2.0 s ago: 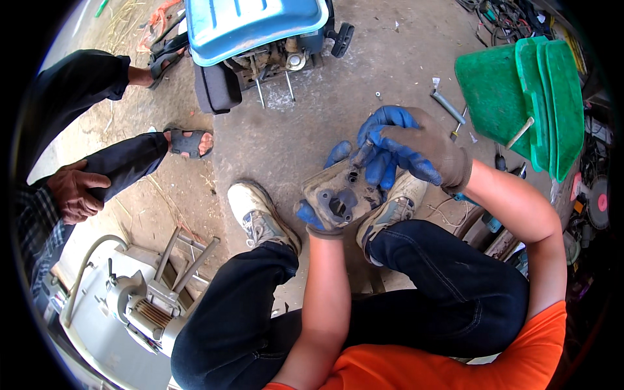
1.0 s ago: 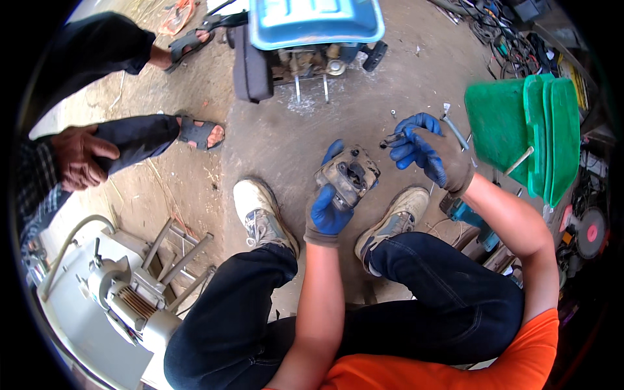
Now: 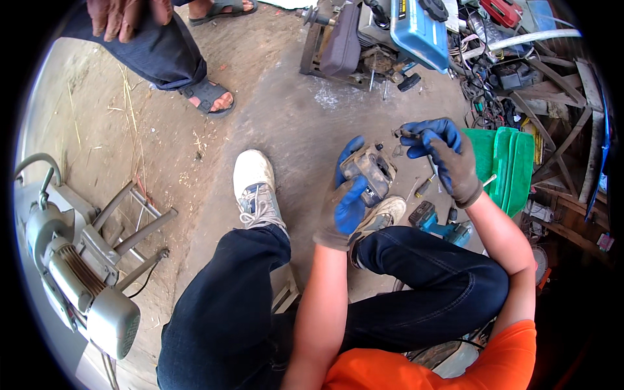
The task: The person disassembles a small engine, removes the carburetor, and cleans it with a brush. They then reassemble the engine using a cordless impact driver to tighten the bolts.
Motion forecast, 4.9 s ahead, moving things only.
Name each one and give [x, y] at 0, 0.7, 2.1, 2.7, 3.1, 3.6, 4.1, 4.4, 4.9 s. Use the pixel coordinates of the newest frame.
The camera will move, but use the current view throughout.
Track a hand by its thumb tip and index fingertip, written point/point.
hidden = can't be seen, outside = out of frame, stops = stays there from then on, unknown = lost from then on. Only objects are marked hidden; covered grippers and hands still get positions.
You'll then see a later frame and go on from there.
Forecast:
dirty black air filter housing: [370, 174] [390, 178] [395, 183] [393, 185] [395, 186] [395, 188] [398, 192] stops
small black lever: [404, 134] [421, 150] [410, 164] hidden hidden hidden [415, 169] [414, 169] [417, 173]
left hand: [361, 179]/[362, 142] [381, 187]/[381, 150] [394, 190]/[387, 155] [392, 194]/[390, 152] [394, 196]/[391, 154] [397, 197]/[390, 155] [398, 203]/[391, 157] [399, 207]/[392, 158] [404, 211]/[390, 159]
right hand: [430, 135]/[418, 130] [445, 155]/[434, 147] [427, 178]/[423, 165] [427, 192]/[420, 160] [418, 191]/[415, 163] [426, 187]/[421, 164] [432, 174]/[429, 161] [428, 172]/[424, 154] [434, 176]/[431, 164]

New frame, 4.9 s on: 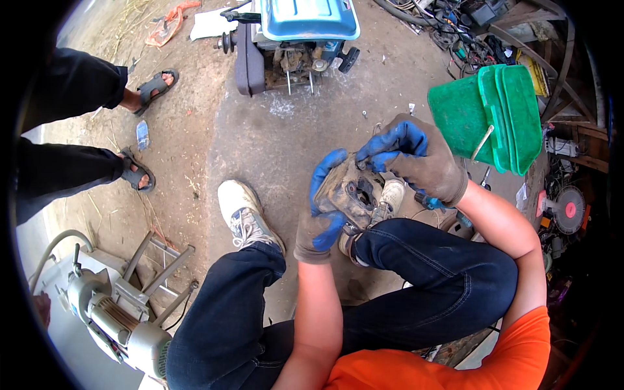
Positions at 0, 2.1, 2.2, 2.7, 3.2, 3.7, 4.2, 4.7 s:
dirty black air filter housing: [351, 192] [296, 123] [295, 123] [296, 122] [295, 120] [304, 136] [311, 143] [314, 146]
small black lever: [364, 164] [382, 139] stops
left hand: [350, 213]/[340, 154] [284, 136]/[274, 114] [284, 135]/[275, 113] [287, 133]/[278, 115] [282, 128]/[274, 112] [290, 143]/[289, 126] [298, 146]/[295, 130] [304, 148]/[299, 134]
right hand: [381, 162]/[378, 147] [374, 166]/[373, 157] [374, 165]/[374, 156] [363, 162]/[362, 155] [357, 166]/[357, 157] [377, 148]/[388, 124] [370, 145]/[380, 128] [371, 143]/[381, 131]

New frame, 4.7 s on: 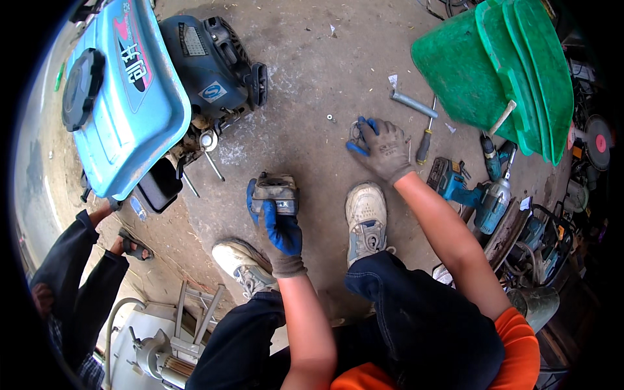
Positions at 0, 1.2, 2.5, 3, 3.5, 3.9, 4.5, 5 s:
dirty black air filter housing: [275, 195] [284, 209] [259, 233] stops
gray metal gasket plate: [355, 133] [331, 164] [277, 245] [271, 245] [268, 242] [266, 248] [269, 245] [270, 257]
left hand: [264, 205]/[257, 182] [271, 218]/[261, 200] [261, 238]/[270, 228] [251, 237]/[266, 229] [276, 233]/[283, 224] [275, 237]/[283, 227] [247, 234]/[265, 230] [271, 254]/[262, 219]
right hand: [354, 145]/[363, 123] [368, 160]/[349, 160] [292, 236]/[298, 236] [300, 232]/[293, 223] [298, 230]/[294, 228] [297, 235]/[297, 232] [299, 227]/[298, 227] [299, 226]/[295, 236]

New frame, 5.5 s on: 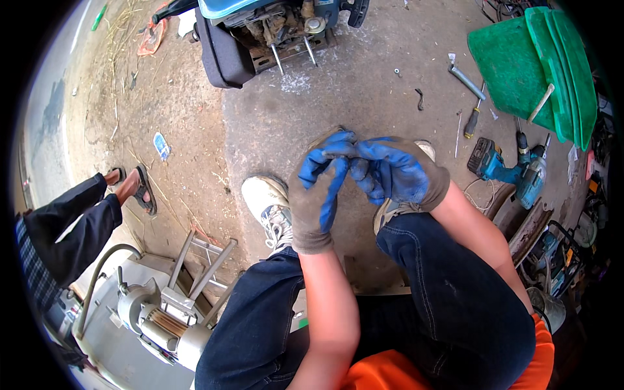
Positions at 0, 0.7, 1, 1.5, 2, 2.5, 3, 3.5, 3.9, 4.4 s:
gray metal gasket plate: [340, 152] [332, 135] [335, 127] [322, 103] [297, 76] [295, 71] [295, 71] [296, 70] [291, 58] [291, 47]
left hand: [338, 163]/[343, 148] [324, 152]/[331, 142] [339, 158]/[347, 142] [297, 129]/[300, 120] [271, 103]/[277, 96] [270, 90]/[274, 83] [271, 85]/[280, 82] [275, 76]/[285, 74] [269, 62]/[278, 58] [271, 56]/[276, 48]
right hand: [369, 142]/[356, 161] [356, 126]/[351, 128] [364, 116]/[350, 116] [343, 118]/[338, 121] [309, 92]/[304, 95] [307, 86]/[302, 87] [312, 83]/[317, 86] [324, 61]/[309, 67] [322, 50]/[304, 53] [317, 40]/[301, 36]

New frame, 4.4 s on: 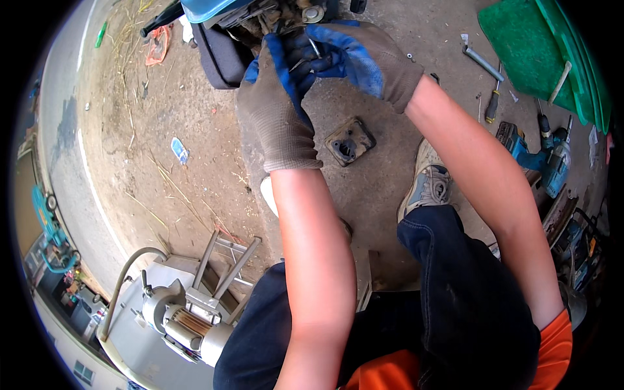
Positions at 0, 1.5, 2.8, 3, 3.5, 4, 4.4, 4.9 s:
dirty black air filter housing: [350, 141] [346, 143] [313, 93] stops
left hand: [273, 52]/[278, 43] [336, 159]/[322, 138] [323, 114]/[283, 88] [321, 108]/[283, 87] [317, 107]/[282, 86] [309, 98]/[287, 84] [319, 107]/[282, 85] [315, 107]/[286, 86]
right hand: [318, 30]/[301, 29] [367, 135]/[368, 127] [340, 66]/[324, 67] [341, 67]/[323, 67] [341, 66]/[324, 70] [341, 69]/[324, 71] [341, 65]/[321, 66] [338, 64]/[322, 65]

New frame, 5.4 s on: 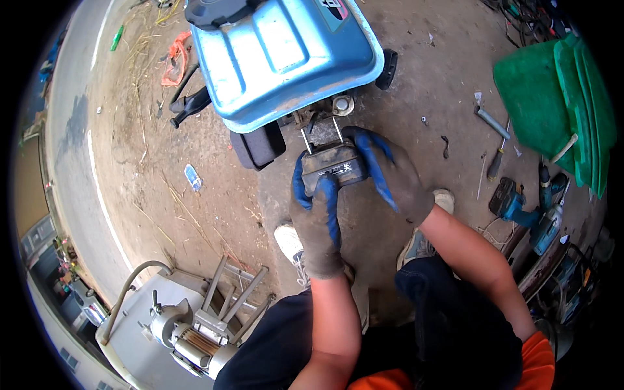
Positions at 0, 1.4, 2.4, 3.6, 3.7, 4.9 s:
dirty black air filter housing: [332, 167] [324, 138] stops
teal cordless impact driver: [533, 217] [533, 217] [537, 218] [422, 238] [422, 238] [377, 243]
small silver nut: [424, 119] [424, 119] hidden [342, 160] [343, 162] hidden
left hand: [327, 177]/[309, 155] [368, 162]/[362, 155] [420, 165]/[428, 160] [324, 167]/[334, 146] [325, 168]/[334, 145] [339, 151]/[352, 136]
right hand: [363, 138]/[348, 134] [458, 170]/[457, 158] [519, 215]/[528, 202] [407, 235]/[411, 215] [406, 235]/[411, 215] [371, 240]/[371, 209]

